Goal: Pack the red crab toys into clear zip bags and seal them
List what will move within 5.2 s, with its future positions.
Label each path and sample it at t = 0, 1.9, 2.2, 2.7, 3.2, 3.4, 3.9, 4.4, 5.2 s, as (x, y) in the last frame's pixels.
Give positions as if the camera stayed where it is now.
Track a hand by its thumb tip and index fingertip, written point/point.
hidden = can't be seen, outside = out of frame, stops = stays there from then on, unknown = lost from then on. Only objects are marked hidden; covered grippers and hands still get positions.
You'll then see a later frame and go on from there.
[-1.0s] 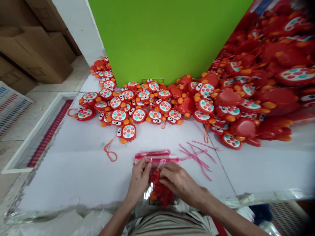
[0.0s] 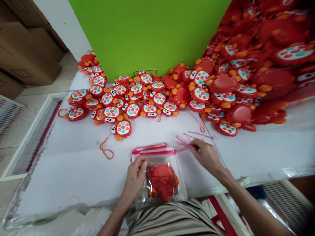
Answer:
red crab toy: (123, 128) (123, 128) (126, 129) (164, 137) (177, 163) (179, 172) (158, 156) (163, 163) (164, 188)
right hand: (191, 147)/(189, 148) (130, 139)/(124, 125) (125, 137)/(122, 123) (164, 142)/(166, 143) (183, 163)/(176, 159) (187, 175)/(176, 164) (167, 162)/(162, 146) (172, 165)/(166, 149) (156, 163)/(153, 162)

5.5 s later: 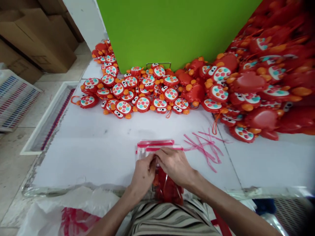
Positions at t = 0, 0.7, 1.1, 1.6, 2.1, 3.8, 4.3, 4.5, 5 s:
red crab toy: (168, 186) (169, 182) (170, 182) (171, 185) (39, 101) hidden hidden hidden hidden
red crab toy: (159, 104) (159, 104) (159, 104) (159, 104) (159, 104) (180, 165) (165, 148) (165, 156) (165, 158)
clear bag with pink strip: (164, 178) (166, 176) (166, 176) (167, 178) (31, 96) hidden hidden hidden hidden
thin pink peel-off strip: (165, 149) (219, 162) hidden hidden hidden hidden hidden hidden hidden
left hand: (155, 160)/(162, 160) (155, 159)/(155, 161) (155, 159)/(154, 161) (151, 163)/(151, 167) (90, 152)/(86, 144) unknown
right hand: (159, 156)/(155, 158) (232, 168)/(232, 168) (179, 161)/(179, 160) (189, 165)/(185, 170) (172, 124)/(166, 115) (188, 161)/(178, 155) (173, 153)/(169, 141) (173, 157)/(169, 143) (174, 156)/(169, 144)

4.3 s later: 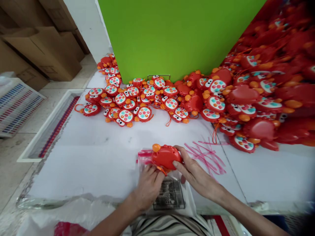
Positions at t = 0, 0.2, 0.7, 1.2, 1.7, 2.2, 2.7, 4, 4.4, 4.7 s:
red crab toy: (166, 157) (166, 166) (166, 168) (166, 190) (166, 199) (166, 198) (167, 197) (166, 198) (65, 111) (56, 114)
clear bag with pink strip: (166, 186) (166, 187) (164, 188) (164, 188) (164, 192) (164, 191) (165, 189) (164, 191) (62, 109) (56, 113)
thin pink peel-off strip: hidden hidden hidden (163, 162) (161, 163) (158, 163) (217, 168) hidden hidden hidden
left hand: (159, 177)/(166, 174) (160, 181)/(164, 185) (150, 164)/(152, 166) (153, 163)/(154, 167) (154, 168)/(157, 169) (155, 172)/(160, 173) (154, 170)/(153, 173) (148, 177)/(144, 179) (88, 150)/(80, 140) (153, 175)/(156, 166)
right hand: (174, 164)/(170, 151) (174, 167)/(170, 153) (175, 166)/(169, 153) (172, 175)/(161, 170) (162, 169)/(158, 171) (166, 165)/(163, 166) (227, 178)/(230, 179) (190, 177)/(187, 184) (166, 141)/(161, 134) (143, 125)/(142, 109)

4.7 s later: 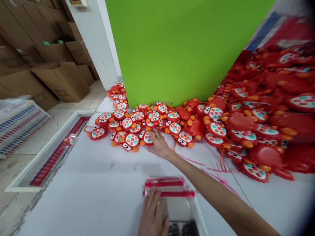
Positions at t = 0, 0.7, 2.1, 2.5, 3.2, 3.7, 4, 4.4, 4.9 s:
red crab toy: (149, 137) (164, 149) (207, 221) (222, 229) (166, 171) (164, 172) (156, 171) (163, 170) (182, 191)
left hand: (163, 211)/(165, 199) (170, 210)/(167, 196) (159, 215)/(150, 194) outside/(168, 218) outside/(165, 216) outside/(169, 222) outside/(167, 222) outside/(166, 224) (168, 209)/(170, 200)
right hand: (149, 149)/(148, 133) (173, 143)/(160, 147) (212, 226)/(205, 218) (220, 231)/(214, 223) (165, 173)/(166, 166) (166, 171)/(165, 169) (159, 174)/(160, 172) (167, 170)/(165, 171) (188, 189)/(183, 181)

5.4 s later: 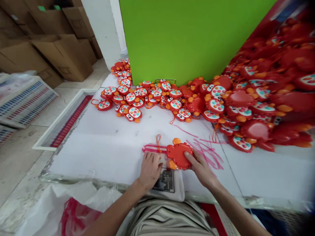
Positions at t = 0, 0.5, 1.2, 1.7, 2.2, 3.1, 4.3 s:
red crab toy: (180, 155) (181, 159) (167, 152) (166, 171) (163, 176) (166, 173) (166, 175)
clear bag with pink strip: (163, 174) (162, 173) (160, 168) (163, 169) (161, 171) (164, 169) (163, 172)
thin pink peel-off strip: hidden hidden hidden hidden (160, 149) (217, 162) hidden
left hand: (159, 162)/(161, 160) (159, 159)/(163, 161) (147, 149)/(149, 149) (156, 150)/(157, 154) (156, 155)/(161, 155) (154, 154)/(153, 156) (150, 157)/(149, 161)
right hand: (185, 152)/(181, 150) (187, 157)/(180, 154) (175, 154)/(173, 144) (169, 158)/(163, 157) (159, 154)/(156, 154) (227, 165)/(227, 168) (181, 162)/(177, 162)

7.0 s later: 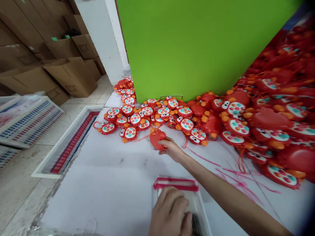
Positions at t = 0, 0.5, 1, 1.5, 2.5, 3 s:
red crab toy: (158, 139) (190, 167) (208, 185) (211, 230) (192, 210) outside
clear bag with pink strip: (181, 211) (181, 211) (185, 224) (184, 225) (186, 233) outside
left hand: (191, 216)/(191, 208) (183, 207)/(186, 209) (178, 213)/(177, 193) (183, 210)/(187, 212) (169, 196)/(171, 198) (175, 200)/(175, 205)
right hand: (158, 142)/(154, 139) (190, 177)/(191, 176) (210, 188)/(208, 171) (220, 235)/(203, 210) (198, 201)/(193, 198) (185, 221)/(183, 221)

